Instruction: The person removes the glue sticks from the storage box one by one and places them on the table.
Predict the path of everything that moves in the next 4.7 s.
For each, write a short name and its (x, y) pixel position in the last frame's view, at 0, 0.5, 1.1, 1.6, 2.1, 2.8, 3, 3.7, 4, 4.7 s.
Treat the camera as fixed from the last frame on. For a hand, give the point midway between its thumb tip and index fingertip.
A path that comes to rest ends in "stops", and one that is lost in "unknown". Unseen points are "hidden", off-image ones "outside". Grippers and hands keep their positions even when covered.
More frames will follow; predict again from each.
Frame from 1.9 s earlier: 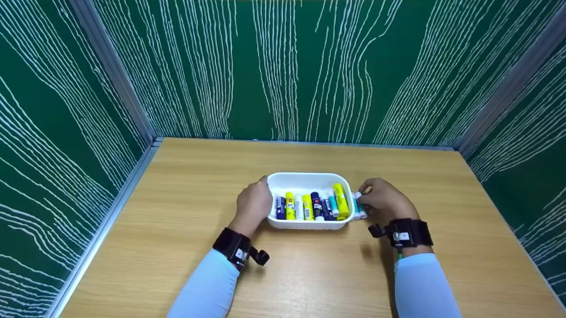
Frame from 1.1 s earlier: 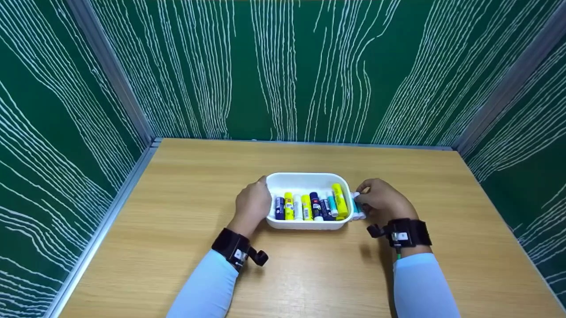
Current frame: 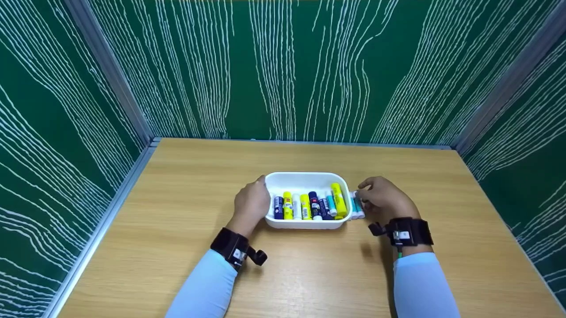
teal and white glue stick: (331, 203) (331, 203) (331, 203) (331, 203) (331, 203) (331, 203) (331, 203) (328, 204) (326, 204) (319, 207)
right hand: (368, 191) (360, 180) (339, 190) (337, 192) (338, 196) (338, 199) (338, 199) (334, 203) (334, 206) (328, 206)

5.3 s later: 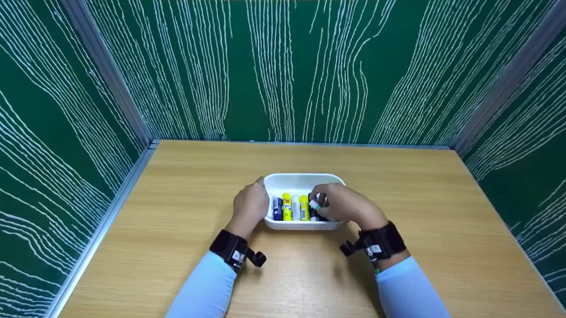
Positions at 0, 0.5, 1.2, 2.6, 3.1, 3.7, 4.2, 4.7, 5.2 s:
teal and white glue stick: (316, 206) (322, 201) (339, 197) (366, 197) (368, 203) stops
right hand: (324, 205) (329, 198) (344, 188) (373, 188) (374, 195) (371, 196) (371, 196) (373, 192) (371, 180)

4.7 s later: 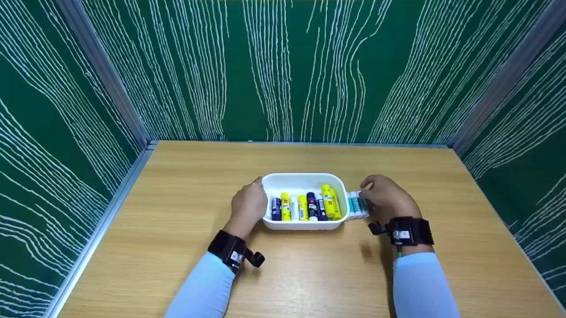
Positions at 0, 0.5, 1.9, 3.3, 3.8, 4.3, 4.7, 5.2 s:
large yellow glue stick: (328, 201) (328, 201) (328, 201) (324, 198) (324, 198) (326, 197) (330, 193) (342, 185)
right hand: (371, 191) (369, 180) (336, 186) (332, 193) (331, 193) (332, 190) (337, 183) (348, 176)

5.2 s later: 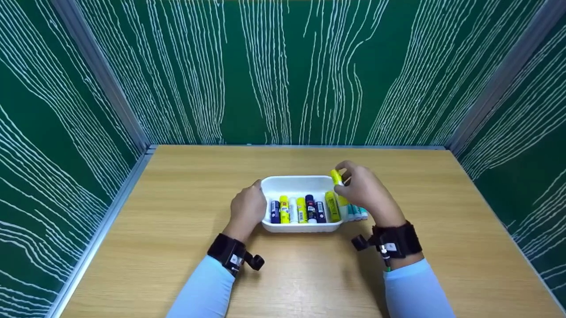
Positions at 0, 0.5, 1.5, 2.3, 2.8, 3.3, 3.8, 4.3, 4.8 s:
large yellow glue stick: (341, 187) (353, 183) (374, 187) (373, 198) (370, 202) stops
right hand: (347, 178) (359, 173) (381, 177) (379, 189) (376, 193) (374, 195) (373, 190) (368, 173) (326, 189)

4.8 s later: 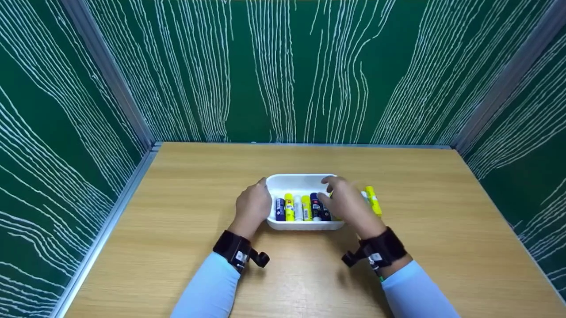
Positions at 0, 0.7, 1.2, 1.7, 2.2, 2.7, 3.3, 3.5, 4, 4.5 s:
navy glue stick with white end: (325, 211) (325, 211) (321, 202) (321, 202) (321, 202) (321, 201) (335, 193) (345, 183) (373, 178) (389, 185)
right hand: (331, 187) (331, 199) (331, 199) (328, 197) (328, 197) (329, 197) (341, 179) (351, 171) (380, 165) (395, 171)

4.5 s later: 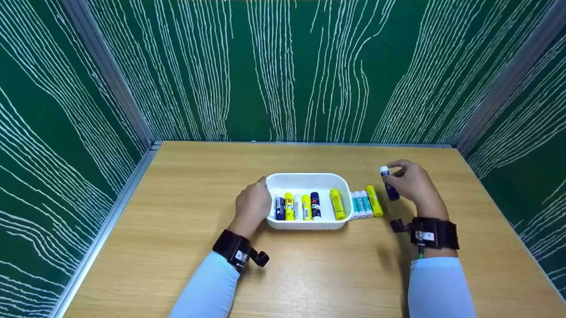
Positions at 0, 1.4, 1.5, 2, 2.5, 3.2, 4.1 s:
navy glue stick with white end: (389, 184) (383, 200) stops
right hand: (396, 170) (388, 189) (388, 189) (389, 188) (390, 186) (395, 178) (325, 190)

